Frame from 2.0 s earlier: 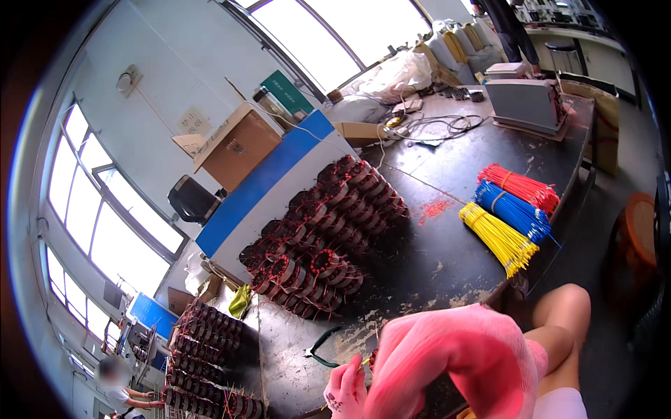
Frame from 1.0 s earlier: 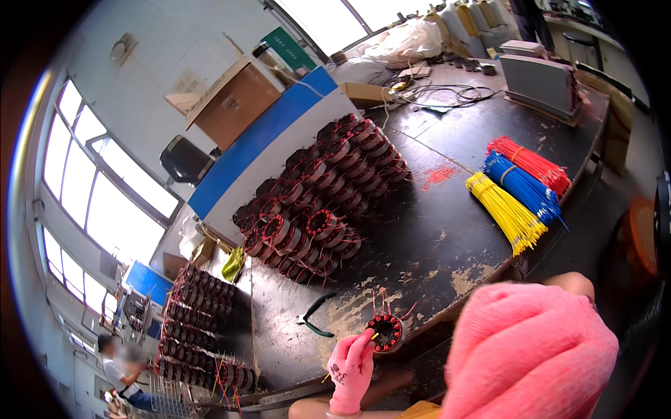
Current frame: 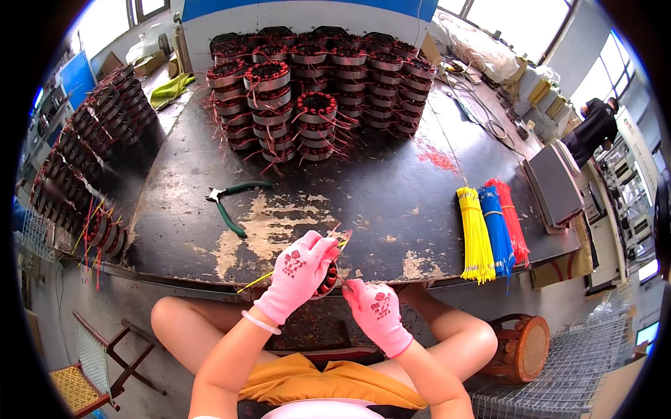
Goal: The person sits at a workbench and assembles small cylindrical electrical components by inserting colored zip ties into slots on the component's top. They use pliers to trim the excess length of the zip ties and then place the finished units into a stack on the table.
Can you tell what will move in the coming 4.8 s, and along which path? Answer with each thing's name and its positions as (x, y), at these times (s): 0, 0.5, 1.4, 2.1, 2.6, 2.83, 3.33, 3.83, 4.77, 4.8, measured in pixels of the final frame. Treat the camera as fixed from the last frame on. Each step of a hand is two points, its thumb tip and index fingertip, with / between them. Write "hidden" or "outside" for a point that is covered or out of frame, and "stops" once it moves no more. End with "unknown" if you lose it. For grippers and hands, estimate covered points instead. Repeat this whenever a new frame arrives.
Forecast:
yellow wire: (292, 265) (288, 270) stops
left hand: (327, 255)/(334, 242) (323, 257)/(333, 234) (339, 266)/(340, 259) (343, 273)/(345, 266) stops
right hand: (345, 291)/(350, 289) (334, 251)/(331, 254) (354, 262)/(351, 256) (356, 276)/(357, 256) (358, 279)/(358, 266) (353, 264)/(356, 269) (357, 273)/(354, 281) (376, 273)/(376, 281) (353, 281)/(357, 269) (353, 280)/(358, 269)

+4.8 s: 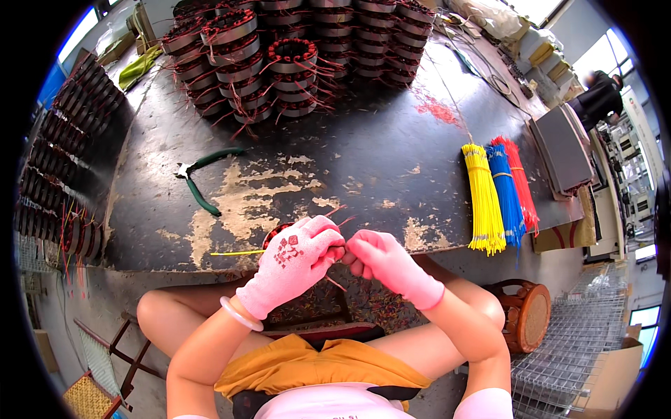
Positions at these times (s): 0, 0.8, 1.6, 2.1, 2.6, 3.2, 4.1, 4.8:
cylindrical motor stator with red windings: (274, 237) (274, 237) (274, 237) (274, 237) (298, 261) (300, 254) (311, 259) hidden
yellow wire: (265, 252) (263, 253) (264, 249) (274, 241) (276, 246) (285, 254) (262, 247) (262, 247)
blue wire: hidden hidden hidden hidden hidden hidden (287, 245) (261, 249)
left hand: (333, 252)/(336, 245) (329, 252)/(333, 245) (331, 248)/(330, 243) (307, 231)/(314, 217) (300, 233)/(304, 217) (305, 241)/(300, 199) (316, 240)/(321, 218) (330, 247)/(330, 234)
right hand: (347, 255)/(352, 243) (349, 262)/(352, 243) (348, 246)/(359, 248) (349, 249)/(338, 238) (420, 230)/(431, 225) (497, 265)/(493, 263) (338, 240)/(338, 233) (347, 239)/(344, 230)

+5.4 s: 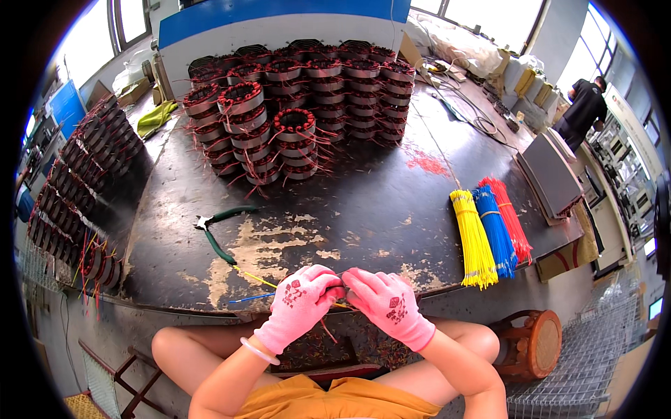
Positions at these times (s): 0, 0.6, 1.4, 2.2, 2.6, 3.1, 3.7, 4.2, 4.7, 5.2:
left hand: (338, 292)/(337, 284) (339, 294)/(339, 286) (329, 293)/(330, 285) (319, 278)/(320, 267) (316, 275)/(316, 267) (332, 293)/(333, 286) stops
right hand: (351, 298)/(347, 276) (350, 291)/(350, 288) (350, 298)/(345, 286) (323, 286)/(331, 279) (331, 285)/(337, 281) (340, 290)/(342, 286) (348, 290)/(341, 293) (347, 284)/(346, 293) (356, 292)/(350, 300) (341, 295)/(344, 289)

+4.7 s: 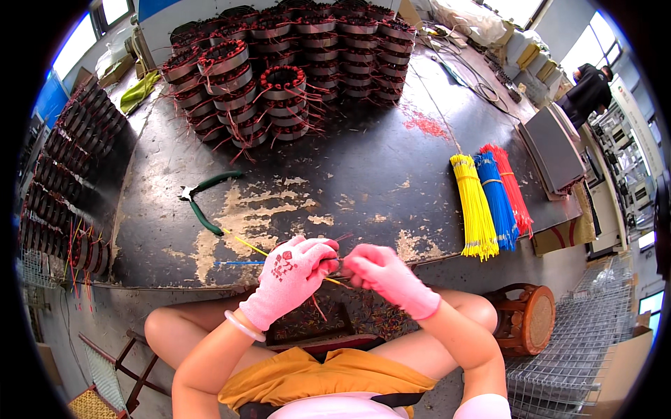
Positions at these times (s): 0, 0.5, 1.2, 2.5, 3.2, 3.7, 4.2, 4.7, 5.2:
cylindrical motor stator with red windings: hidden hidden hidden (288, 265) (291, 260) (293, 263) (296, 267) (300, 274) (300, 274)
blue wire: (269, 263) (266, 262) (270, 262) (250, 270) (244, 267) (253, 265) (263, 263) (272, 261) (272, 261)
red wire: hidden hidden hidden hidden (532, 222) (494, 238) (408, 267) (252, 302) (270, 264)
left hand: (328, 264)/(329, 259) (324, 262)/(326, 255) (324, 262)/(325, 256) (305, 258)/(307, 246) (304, 251)/(306, 242) (389, 302)/(399, 289) (341, 293)/(353, 286) (323, 327)/(333, 319) (299, 244)/(306, 228)
right hand: (349, 260)/(343, 269) (333, 264)/(336, 257) (361, 256)/(367, 249) (509, 238)/(500, 250) (538, 234)/(537, 238) (375, 301)/(390, 298) (362, 297)/(375, 295) (350, 329)/(361, 323) (349, 258)/(357, 260)

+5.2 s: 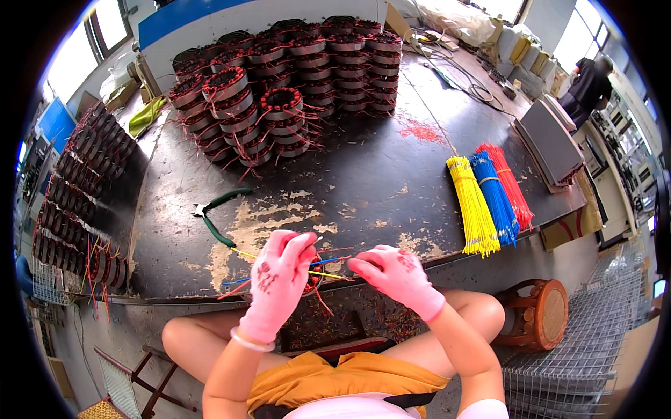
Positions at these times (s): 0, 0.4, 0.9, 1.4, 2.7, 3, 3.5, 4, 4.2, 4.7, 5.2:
left hand: (305, 251)/(311, 236) (308, 249)/(312, 235) (319, 261)/(321, 250) (320, 262)/(320, 255) (331, 268)/(331, 259) (329, 266)/(331, 261) (331, 266)/(331, 261) (329, 266)/(331, 259) stops
right hand: (353, 263)/(362, 264) (333, 250)/(330, 245) (339, 266)/(339, 260) (341, 256)/(337, 248) (344, 266)/(343, 266) (349, 262)/(344, 251) (344, 263)/(346, 244) (344, 266)/(345, 254) (342, 257)/(345, 261) (349, 264)/(347, 270) (346, 265)/(352, 256)

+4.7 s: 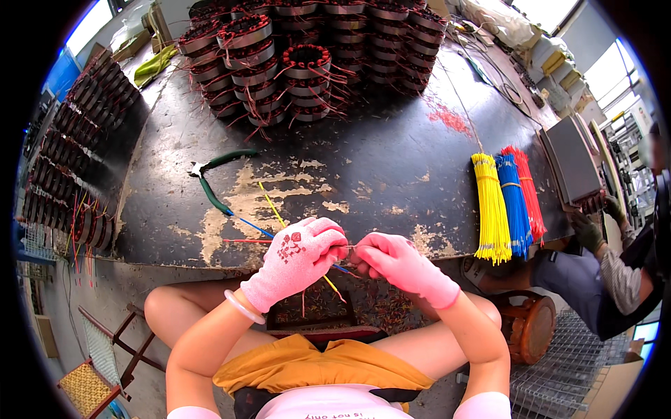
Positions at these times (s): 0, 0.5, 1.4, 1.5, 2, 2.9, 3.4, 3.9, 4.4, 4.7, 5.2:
cylindrical motor stator with red windings: hidden hidden hidden hidden hidden (314, 247) (319, 257) (295, 218) stops
yellow wire: (296, 240) (296, 240) (296, 240) (296, 240) (296, 240) (305, 241) (269, 219) (285, 210) stops
blue wire: (286, 243) (286, 243) (286, 243) (286, 243) (286, 243) (297, 242) (266, 248) (277, 212) (289, 209) stops
red wire: (281, 242) (282, 242) (282, 242) (282, 241) (292, 242) (274, 244) (271, 258) (277, 212) (283, 205) stops
green-handled cutting pliers: (209, 175) (209, 175) (209, 175) (209, 175) (209, 175) (209, 175) (212, 173) (390, 217) (366, 232) (365, 232) (359, 222)
left hand: (335, 251)/(339, 247) (333, 254)/(340, 246) (339, 255)/(342, 247) (338, 255)/(341, 248) (338, 248)/(337, 243) (327, 273)/(318, 216) (338, 270)/(325, 220) (309, 246)/(303, 189) (303, 245)/(304, 186) unknown
right hand: (358, 250)/(354, 255) (354, 250)/(362, 241) (350, 251)/(352, 254) (358, 240)/(355, 254) (369, 240)/(378, 238) (286, 191)/(303, 173) (221, 197)/(247, 157) (405, 212)/(377, 224) (368, 237)/(356, 245) (369, 238)/(360, 248) (359, 226)/(356, 239)

